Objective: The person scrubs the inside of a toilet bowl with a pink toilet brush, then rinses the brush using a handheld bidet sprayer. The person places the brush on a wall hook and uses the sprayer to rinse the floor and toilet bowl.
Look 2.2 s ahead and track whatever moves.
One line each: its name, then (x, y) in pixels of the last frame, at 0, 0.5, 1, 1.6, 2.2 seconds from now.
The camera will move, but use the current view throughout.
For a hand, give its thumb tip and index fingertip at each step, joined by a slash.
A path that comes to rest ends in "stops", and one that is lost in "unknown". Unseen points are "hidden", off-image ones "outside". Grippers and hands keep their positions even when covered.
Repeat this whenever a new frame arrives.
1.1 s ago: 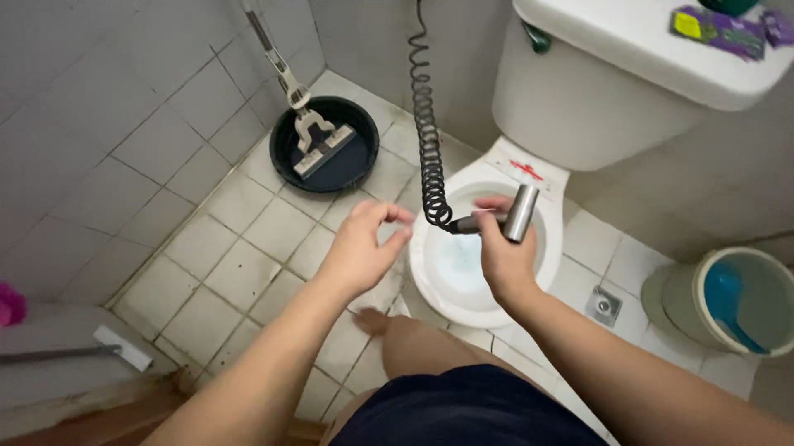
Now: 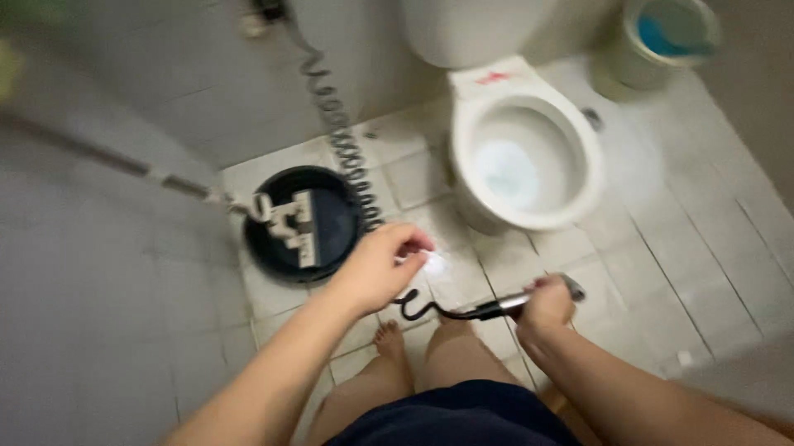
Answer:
silver handheld bidet sprayer: (527, 299) (519, 365) (456, 340) (483, 348) (581, 373)
left hand: (426, 260)/(430, 249) (461, 338)/(466, 330) (444, 305)/(453, 292) (458, 284)/(469, 278) (599, 321)/(605, 316)
right hand: (547, 285)/(537, 287) (537, 346)/(529, 350) (477, 314)/(463, 320) (507, 336)/(494, 340) (610, 363)/(598, 364)

